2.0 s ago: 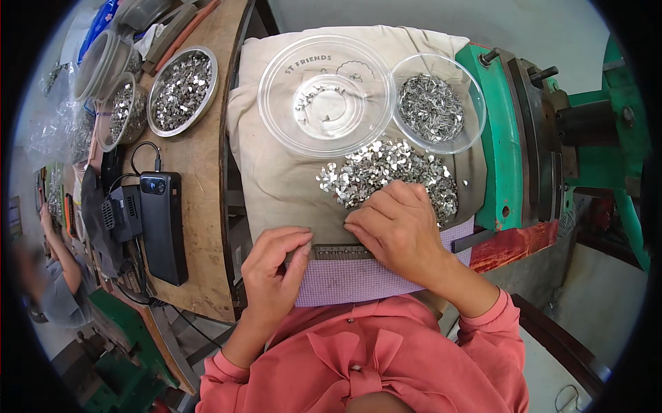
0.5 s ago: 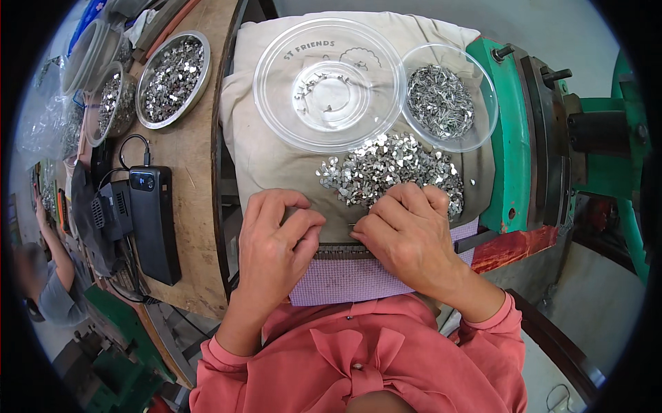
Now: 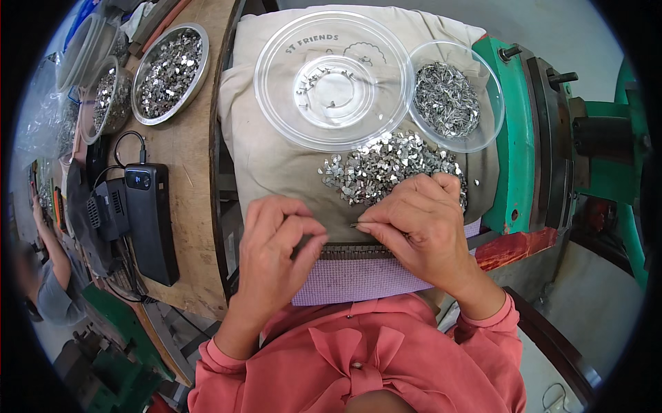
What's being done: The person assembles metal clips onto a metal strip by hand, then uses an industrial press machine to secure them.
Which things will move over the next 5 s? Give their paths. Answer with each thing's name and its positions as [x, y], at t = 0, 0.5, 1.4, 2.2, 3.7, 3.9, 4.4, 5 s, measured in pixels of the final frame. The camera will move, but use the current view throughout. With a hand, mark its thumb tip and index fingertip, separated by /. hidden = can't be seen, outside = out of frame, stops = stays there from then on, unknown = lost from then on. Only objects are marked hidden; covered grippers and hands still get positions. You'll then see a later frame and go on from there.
slotted metal strip: [354, 251] [363, 251] [347, 251] [333, 251] [330, 251] [329, 250] [333, 250] [339, 251]
left hand: [315, 241]/[313, 232] [343, 261]/[340, 250] [326, 265]/[310, 243] [331, 264]/[310, 246] [333, 261]/[311, 259] unknown
right hand: [366, 230]/[371, 225] [363, 230]/[366, 223] [350, 240]/[354, 231] [334, 245]/[338, 238] [344, 252]/[346, 239] [345, 252]/[347, 239] [346, 251]/[350, 238] [356, 251]/[359, 240]

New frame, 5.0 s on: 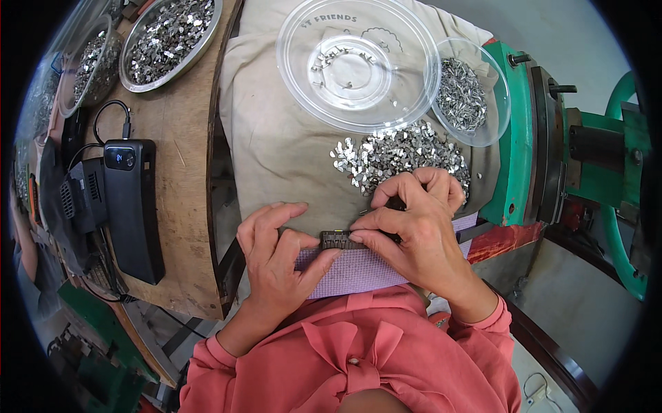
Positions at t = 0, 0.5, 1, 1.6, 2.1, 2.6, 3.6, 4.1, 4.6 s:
slotted metal strip: [344, 241] [350, 240] [356, 240] [365, 240] [364, 240] [361, 240] [361, 240] [345, 256] [357, 244]
left hand: [328, 254]/[307, 247] [328, 254]/[306, 246] [326, 255]/[305, 243] [332, 264]/[338, 251] [331, 265]/[340, 250] [325, 261]/[329, 248] [319, 254]/[311, 235] [327, 267]/[318, 256] [319, 260]/[312, 244]
right hand: [361, 241]/[364, 229] [371, 240]/[374, 228] [373, 222]/[375, 213] [398, 212]/[406, 208] [400, 212]/[405, 202] [389, 228]/[392, 220] [385, 239]/[384, 227] [350, 236]/[350, 227] [381, 221]/[383, 211]

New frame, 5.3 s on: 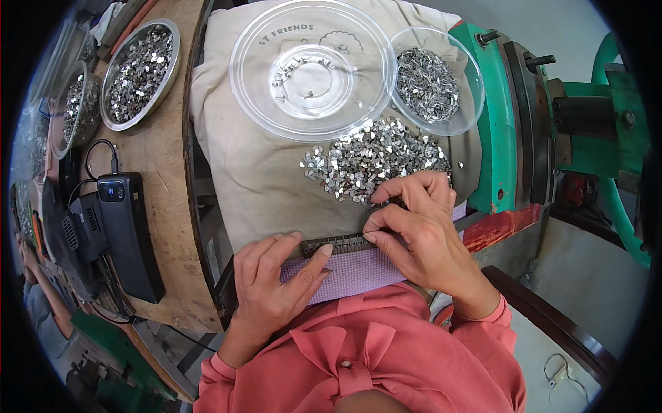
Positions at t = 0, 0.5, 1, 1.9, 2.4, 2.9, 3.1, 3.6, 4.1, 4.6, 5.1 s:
left hand: [317, 272]/[324, 251] [309, 268]/[310, 250] [313, 264]/[327, 253] [256, 267]/[247, 254] [288, 264]/[282, 236] [295, 265]/[291, 243] [296, 264]/[291, 245] [291, 262]/[285, 241] stops
right hand: [376, 239]/[377, 230] [378, 239]/[378, 228] [451, 102]/[455, 94] [419, 70]/[423, 68] [424, 74]/[432, 73] [430, 89]/[438, 85] [412, 144]/[416, 138] [373, 229]/[378, 220] [366, 243]/[372, 232] [375, 243]/[377, 231] [382, 241]/[386, 230]

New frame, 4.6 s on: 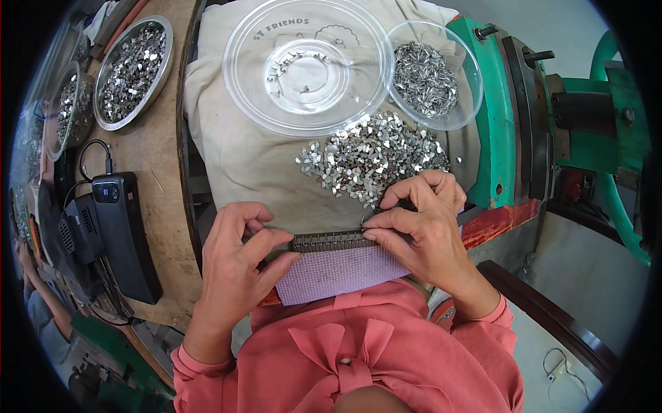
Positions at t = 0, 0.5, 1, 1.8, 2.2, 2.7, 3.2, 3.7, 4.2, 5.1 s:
right hand: [373, 239]/[376, 227] [381, 237]/[384, 226] [379, 241]/[379, 227] [418, 238]/[424, 227] [422, 244]/[431, 236] [387, 247]/[396, 241] [383, 248]/[385, 239] [396, 251]/[397, 245] [389, 252]/[392, 246] [445, 231]/[454, 222]

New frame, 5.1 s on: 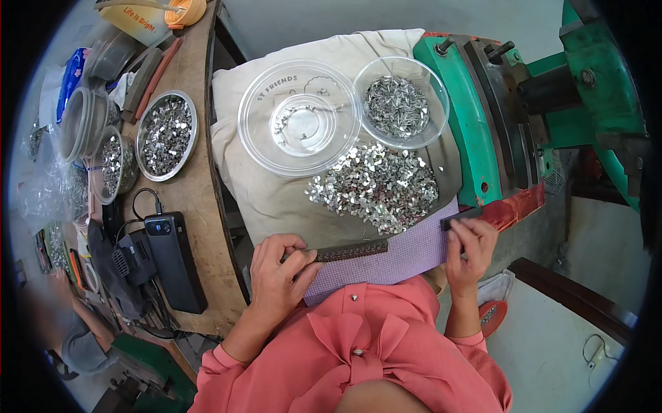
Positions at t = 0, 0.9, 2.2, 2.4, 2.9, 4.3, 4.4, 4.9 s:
flat dark metal bar: [461, 218] [460, 219] [348, 251] [347, 252] [355, 252] [349, 253] [349, 253] [365, 271]
right hand: [448, 234]/[452, 224] [460, 232]/[470, 211] [370, 260]/[367, 243] [370, 262]/[367, 245] [378, 264]/[380, 240] [368, 265]/[365, 246] [368, 265]/[365, 246] [386, 279]/[383, 263]

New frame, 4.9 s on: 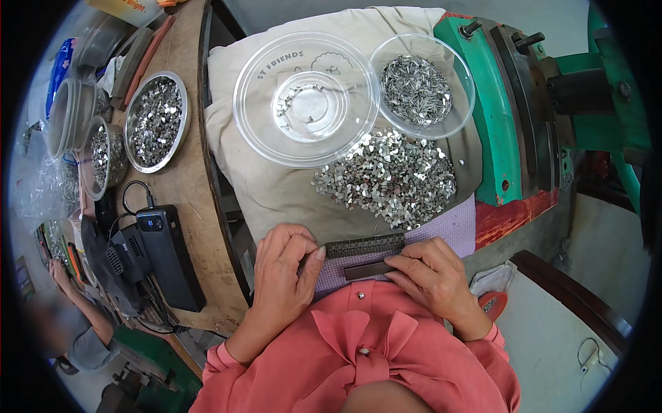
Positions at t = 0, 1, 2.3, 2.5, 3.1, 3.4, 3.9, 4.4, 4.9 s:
slotted metal strip: [362, 246] [364, 246] [363, 246] [360, 242] [353, 244] [361, 239] [361, 262] [363, 253] [427, 261]
flat dark metal bar: [374, 269] [373, 268] [371, 262] [365, 253] [358, 253] [363, 249] [362, 255] [364, 246] [432, 251]
left hand: [321, 254]/[312, 253] [331, 254]/[314, 244] [316, 254]/[307, 254] [316, 252]/[306, 254] [327, 258]/[315, 257] [327, 257]/[315, 258] [328, 274]/[328, 254] [329, 266]/[330, 250] [376, 270]/[397, 251]
right hand: [394, 276]/[393, 260] [392, 276]/[391, 261] [390, 271]/[391, 254] [385, 262]/[385, 244] [379, 263]/[378, 245] [394, 253]/[401, 231] [395, 262]/[401, 247] [395, 256]/[399, 241] [454, 260]/[470, 249]

